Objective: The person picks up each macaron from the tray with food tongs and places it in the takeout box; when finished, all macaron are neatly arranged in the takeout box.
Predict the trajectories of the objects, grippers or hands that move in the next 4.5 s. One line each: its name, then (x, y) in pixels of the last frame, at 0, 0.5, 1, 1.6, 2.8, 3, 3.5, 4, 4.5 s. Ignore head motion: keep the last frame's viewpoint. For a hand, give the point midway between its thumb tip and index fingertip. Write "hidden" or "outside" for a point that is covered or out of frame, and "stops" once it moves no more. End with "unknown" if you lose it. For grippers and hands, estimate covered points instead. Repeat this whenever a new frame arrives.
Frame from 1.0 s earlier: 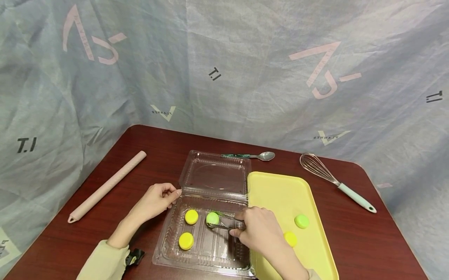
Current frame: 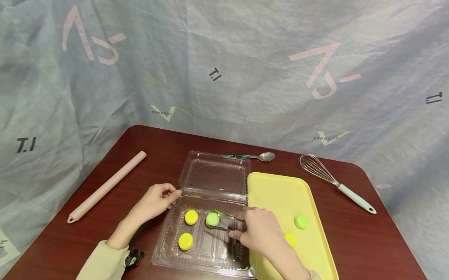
metal food tongs: (229, 223) (232, 223) (237, 220) (269, 210) (324, 224) (324, 226) stops
right hand: (234, 226) (236, 224) (243, 222) (273, 215) (327, 231) (326, 233) (326, 235) stops

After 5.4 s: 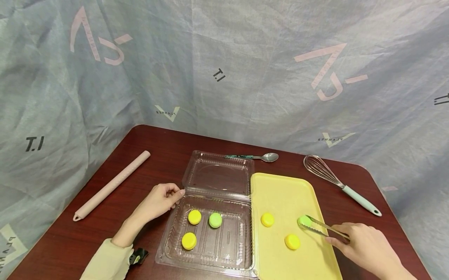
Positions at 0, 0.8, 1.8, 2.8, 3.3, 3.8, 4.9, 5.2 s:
metal food tongs: (327, 230) (318, 221) (290, 211) (259, 217) (246, 223) (237, 231) (231, 240) (231, 241)
green macaron: (304, 222) (298, 213) (270, 206) (238, 214) (225, 221) (217, 231) (213, 241) (212, 243)
right hand: (328, 237) (325, 231) (298, 219) (266, 222) (254, 228) (245, 235) (243, 247) (243, 248)

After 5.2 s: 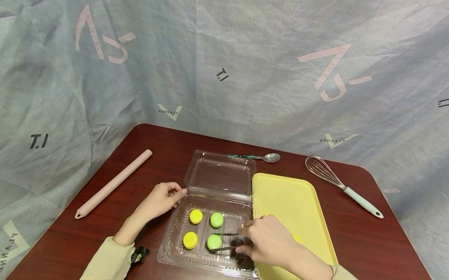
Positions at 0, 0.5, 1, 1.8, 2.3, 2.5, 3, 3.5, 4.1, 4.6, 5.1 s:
metal food tongs: (232, 241) (231, 242) (231, 242) (233, 242) (241, 239) (245, 236) (260, 226) (278, 216) (290, 213) stops
right hand: (244, 248) (244, 249) (242, 249) (242, 247) (249, 241) (251, 238) (266, 231) (283, 221) (296, 217) stops

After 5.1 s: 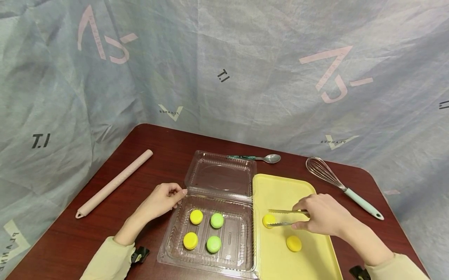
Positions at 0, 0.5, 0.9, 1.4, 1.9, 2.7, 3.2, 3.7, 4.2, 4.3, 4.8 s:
metal food tongs: (289, 217) (288, 218) (288, 218) (288, 218) (288, 218) (294, 211) (289, 205) (278, 204) (265, 210) (262, 212) (255, 218)
yellow macaron: (269, 221) (269, 221) (269, 221) (269, 221) (269, 220) (274, 212) (268, 205) (258, 205) (245, 213) (243, 215) (238, 220)
right hand: (294, 220) (294, 221) (295, 223) (297, 225) (299, 225) (299, 214) (296, 209) (286, 210) (278, 217) (276, 219) (265, 222)

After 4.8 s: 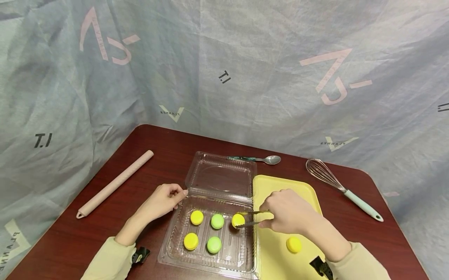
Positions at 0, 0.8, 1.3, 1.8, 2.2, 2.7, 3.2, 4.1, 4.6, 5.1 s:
metal food tongs: (255, 219) (252, 221) (251, 221) (251, 222) (251, 222) (251, 221) (256, 220) (283, 218) (302, 226) (311, 239)
right hand: (265, 223) (262, 226) (261, 226) (262, 227) (261, 227) (262, 228) (264, 226) (287, 223) (307, 231) (317, 246)

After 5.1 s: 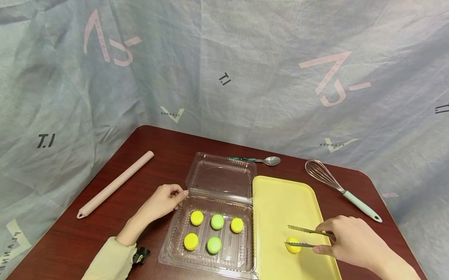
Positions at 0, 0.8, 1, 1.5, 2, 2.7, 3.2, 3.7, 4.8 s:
metal food tongs: (311, 239) (314, 246) (314, 246) (314, 245) (313, 244) (310, 232) (305, 227) (295, 222) (264, 230)
yellow macaron: (293, 245) (293, 245) (293, 245) (293, 245) (293, 243) (289, 232) (284, 227) (273, 222) (243, 232)
right hand: (316, 246) (321, 254) (322, 254) (321, 254) (321, 251) (317, 240) (313, 235) (303, 232) (274, 237)

